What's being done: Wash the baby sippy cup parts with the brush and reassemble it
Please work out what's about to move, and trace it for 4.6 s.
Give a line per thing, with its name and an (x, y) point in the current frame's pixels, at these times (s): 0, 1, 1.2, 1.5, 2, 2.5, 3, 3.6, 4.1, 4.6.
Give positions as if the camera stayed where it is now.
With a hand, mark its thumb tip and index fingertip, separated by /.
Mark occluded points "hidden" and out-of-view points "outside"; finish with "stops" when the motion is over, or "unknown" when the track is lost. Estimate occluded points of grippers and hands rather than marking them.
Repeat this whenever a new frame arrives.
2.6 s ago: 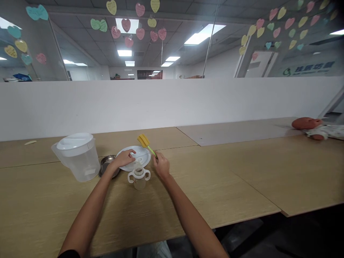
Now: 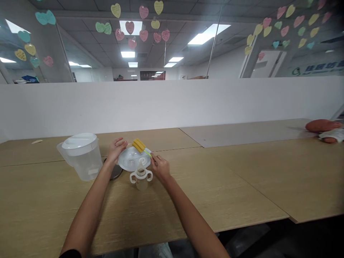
clear silicone nipple with straw: (127, 145) (129, 149) (130, 148) (123, 142) (108, 139) (110, 152) (113, 158) (111, 174) (113, 173) (115, 170)
left hand: (128, 142)/(123, 138) (135, 149)/(135, 143) (135, 148)/(135, 143) (128, 140)/(127, 136) (114, 136)/(115, 131) (110, 149)/(116, 144) (116, 159)/(118, 155) (116, 162)/(116, 161) (112, 171)/(114, 170) (120, 155)/(119, 155)

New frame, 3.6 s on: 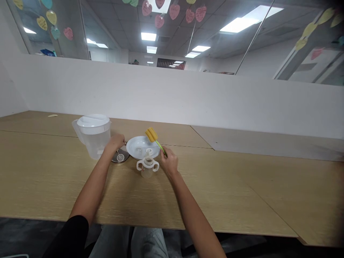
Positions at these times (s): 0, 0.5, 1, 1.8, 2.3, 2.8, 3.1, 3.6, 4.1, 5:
clear plastic dome cap: (138, 151) (138, 151) (138, 151) (145, 131) (153, 136) (144, 131) (123, 142) (122, 147) stops
small clear valve piece: hidden hidden hidden hidden hidden hidden hidden hidden (147, 150) (137, 134)
left hand: (124, 146)/(124, 146) (119, 154)/(121, 154) (128, 140)/(128, 141) (144, 127)/(143, 125) (150, 138)/(152, 130) (139, 133)/(141, 125) (122, 141)/(124, 137) (122, 143)/(126, 140) (147, 152)/(150, 152) (134, 136)/(135, 135)

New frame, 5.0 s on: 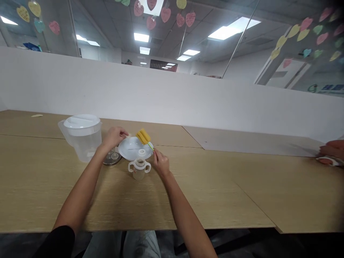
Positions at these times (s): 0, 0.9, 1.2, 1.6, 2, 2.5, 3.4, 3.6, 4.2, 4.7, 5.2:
white screw collar ring: (142, 152) (142, 152) (142, 152) (141, 151) (139, 128) (146, 136) (109, 152) (108, 156) (107, 157) stops
small clear valve piece: (130, 135) (112, 152) hidden hidden hidden hidden hidden hidden hidden hidden hidden
left hand: (126, 137)/(127, 136) (118, 149)/(117, 147) (137, 148)/(138, 148) (140, 153)/(140, 152) (137, 128)/(136, 130) (145, 140)/(146, 130) (108, 155)/(110, 149) (107, 158)/(109, 152) unknown

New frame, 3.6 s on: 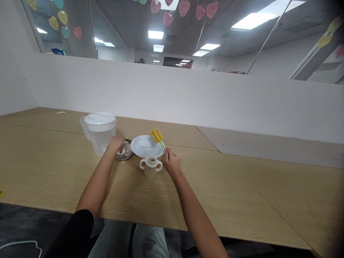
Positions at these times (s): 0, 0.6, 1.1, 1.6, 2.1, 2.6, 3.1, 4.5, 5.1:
yellow sponge bottle brush: (162, 143) (161, 143) (162, 143) (162, 142) (160, 142) (162, 135) (156, 143) (176, 145) (168, 150)
clear sippy cup with white handles: (151, 166) (151, 166) (150, 166) (150, 165) (151, 144) (156, 141) (137, 130) (140, 129) (155, 162)
right hand: (166, 151)/(165, 151) (165, 151)/(164, 151) (166, 151)/(164, 150) (165, 150)/(164, 150) (163, 151)/(162, 150) (166, 149)/(164, 148) (160, 151)/(158, 146) (177, 149)/(174, 152) (170, 151)/(169, 149)

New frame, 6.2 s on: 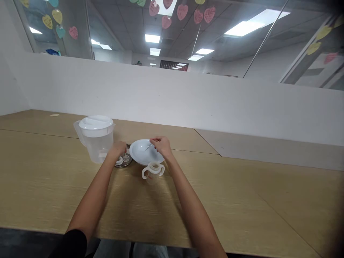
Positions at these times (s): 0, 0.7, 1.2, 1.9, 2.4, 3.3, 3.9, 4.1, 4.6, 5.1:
clear silicone nipple with straw: (126, 158) (127, 155) (129, 146) (149, 132) (155, 135) (159, 137) (159, 136) (157, 135) (156, 136) (148, 134)
thin wire straw brush: (150, 145) (160, 136) (176, 132) (177, 141) (181, 145) (174, 144) (167, 135) (164, 133) (166, 133) (211, 127)
left hand: (124, 152)/(126, 153) (123, 157)/(127, 156) (125, 145)/(128, 144) (152, 136)/(150, 135) (155, 136)/(153, 134) (159, 136)/(158, 136) (159, 139)/(159, 137) (158, 137)/(157, 137) (156, 138)/(155, 138) (146, 135)/(147, 134)
right hand: (151, 140)/(151, 142) (158, 125)/(153, 134) (187, 119)/(173, 133) (186, 137)/(171, 146) (189, 144)/(176, 151) (179, 142)/(168, 149) (168, 128)/(162, 135) (165, 129)/(159, 135) (170, 127)/(163, 129) (240, 122)/(216, 121)

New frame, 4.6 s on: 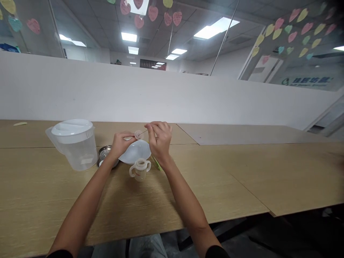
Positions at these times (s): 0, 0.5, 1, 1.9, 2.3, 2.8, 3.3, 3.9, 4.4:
clear silicone nipple with straw: (138, 135) (131, 133) (131, 151) (137, 142) (142, 139) (144, 142) (144, 148) (141, 151) (132, 146)
white screw collar ring: (102, 163) (102, 163) (102, 163) (102, 163) hidden hidden hidden (105, 164) (133, 150)
thin wire straw brush: (146, 130) (180, 121) (152, 133) (143, 141) hidden hidden hidden (130, 153) hidden
left hand: (138, 137)/(138, 136) (130, 135)/(130, 134) (130, 150)/(133, 151) (138, 145)/(138, 144) (141, 142)/(142, 141) (143, 147)/(144, 147) (140, 152)/(142, 149) (107, 162)/(107, 159) (131, 146)/(134, 146)
right hand: (148, 124)/(144, 127) (201, 114)/(185, 116) (158, 124)/(155, 128) (143, 136)/(142, 139) (135, 140)/(138, 137) (139, 145)/(145, 149) (140, 149)/(145, 151) (134, 153)/(135, 147) (122, 154)/(120, 137)

